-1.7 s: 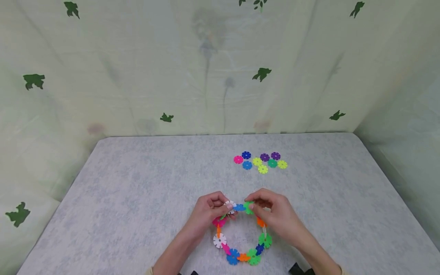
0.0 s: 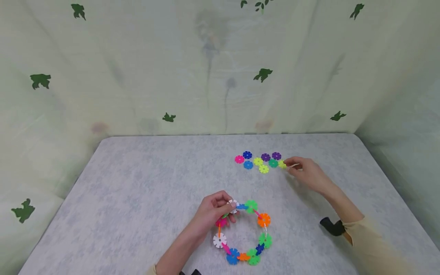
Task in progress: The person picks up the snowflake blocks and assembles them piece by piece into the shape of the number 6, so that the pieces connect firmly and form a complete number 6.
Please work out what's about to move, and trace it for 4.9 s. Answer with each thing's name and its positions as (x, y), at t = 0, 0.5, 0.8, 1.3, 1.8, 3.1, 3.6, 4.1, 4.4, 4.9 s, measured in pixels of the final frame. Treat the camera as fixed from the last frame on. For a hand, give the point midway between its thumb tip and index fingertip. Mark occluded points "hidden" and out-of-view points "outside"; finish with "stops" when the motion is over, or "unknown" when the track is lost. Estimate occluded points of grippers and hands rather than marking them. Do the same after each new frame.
yellow snowflake block: (283, 164) (283, 165) (285, 168) (282, 180) (261, 191) (244, 204) (242, 205) (242, 201) stops
right hand: (279, 166) (277, 166) (279, 167) (273, 178) (255, 188) (240, 203) (238, 205) (245, 190) (264, 171) (271, 153)

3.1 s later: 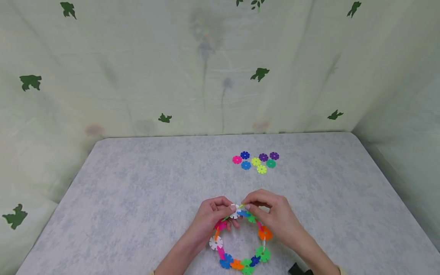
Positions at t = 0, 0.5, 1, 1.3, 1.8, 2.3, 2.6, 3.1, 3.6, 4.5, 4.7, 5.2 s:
purple snowflake block: (274, 156) (274, 156) (274, 156) (274, 156) (274, 156) (275, 156) (277, 160) (274, 173) (258, 196) (248, 204) (247, 204) (242, 200)
right hand: (238, 205) (236, 207) (243, 192) (262, 172) (268, 153) (268, 156) (272, 158) (268, 172) (252, 191) (242, 201) (241, 202) (240, 195)

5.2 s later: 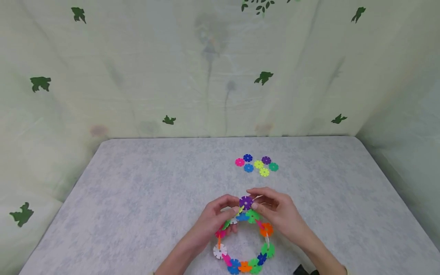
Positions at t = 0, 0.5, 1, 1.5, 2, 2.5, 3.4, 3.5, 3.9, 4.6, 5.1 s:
yellow snowflake block: (240, 212) (237, 215) (235, 213) (232, 212) (233, 212) (233, 213) (234, 217) stops
purple snowflake block: (245, 202) (242, 206) (239, 205) (237, 203) (237, 203) (237, 204) (240, 210) stops
teal green snowflake block: (274, 167) (274, 167) (274, 168) (274, 172) (272, 183) (257, 194) (248, 200) (248, 200) (247, 200) (245, 203) (243, 200)
right hand: (243, 198) (267, 171) (267, 168) (268, 170) (264, 181) (251, 190) (244, 198) (244, 198) (243, 197) (240, 202) (242, 195)

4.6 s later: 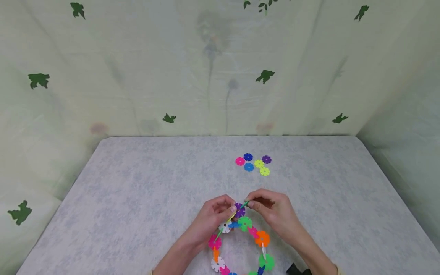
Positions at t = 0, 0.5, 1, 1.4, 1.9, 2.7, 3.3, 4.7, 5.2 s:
yellow snowflake block: (232, 217) (232, 218) (233, 217) (231, 217) (231, 217) (230, 217) (231, 219) (226, 224) (225, 226)
purple snowflake block: (239, 210) (237, 209) (237, 208) (237, 208) (237, 208) (236, 208) (238, 210) (232, 217) (230, 218)
teal green snowflake block: (246, 203) (244, 199) (241, 198) (241, 199) (241, 199) (241, 199) (242, 201) (236, 209) (236, 210)
yellow snowflake block: (264, 171) (264, 171) (264, 171) (264, 172) (263, 172) (264, 180) (262, 193) (243, 200) (242, 203)
right hand: (240, 202) (242, 195) (260, 169) (258, 172) (258, 173) (258, 179) (253, 189) (250, 182) (261, 156)

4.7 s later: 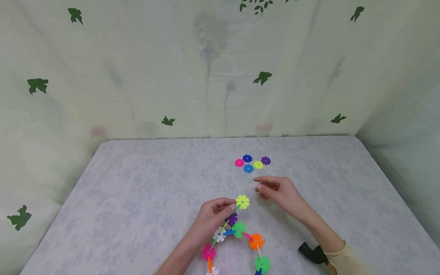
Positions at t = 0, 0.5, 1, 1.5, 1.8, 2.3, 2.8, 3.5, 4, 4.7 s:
purple snowflake block: (265, 160) (265, 160) (266, 160) (267, 165) (267, 176) (258, 190) (250, 195) (248, 196) (246, 196) (245, 198)
right hand: (249, 184) (260, 157) (259, 161) (259, 164) (258, 174) (251, 188) (244, 192) (243, 195) (241, 196) (240, 198)

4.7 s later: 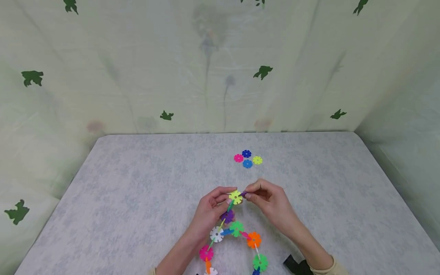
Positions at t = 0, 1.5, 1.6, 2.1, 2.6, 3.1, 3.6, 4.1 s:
yellow snowflake block: (257, 160) (257, 160) (257, 160) (256, 161) (262, 171) (257, 188) (250, 195) (246, 196)
right hand: (240, 194) (254, 169) (254, 163) (251, 161) (255, 170) (250, 185) (243, 192) (240, 193)

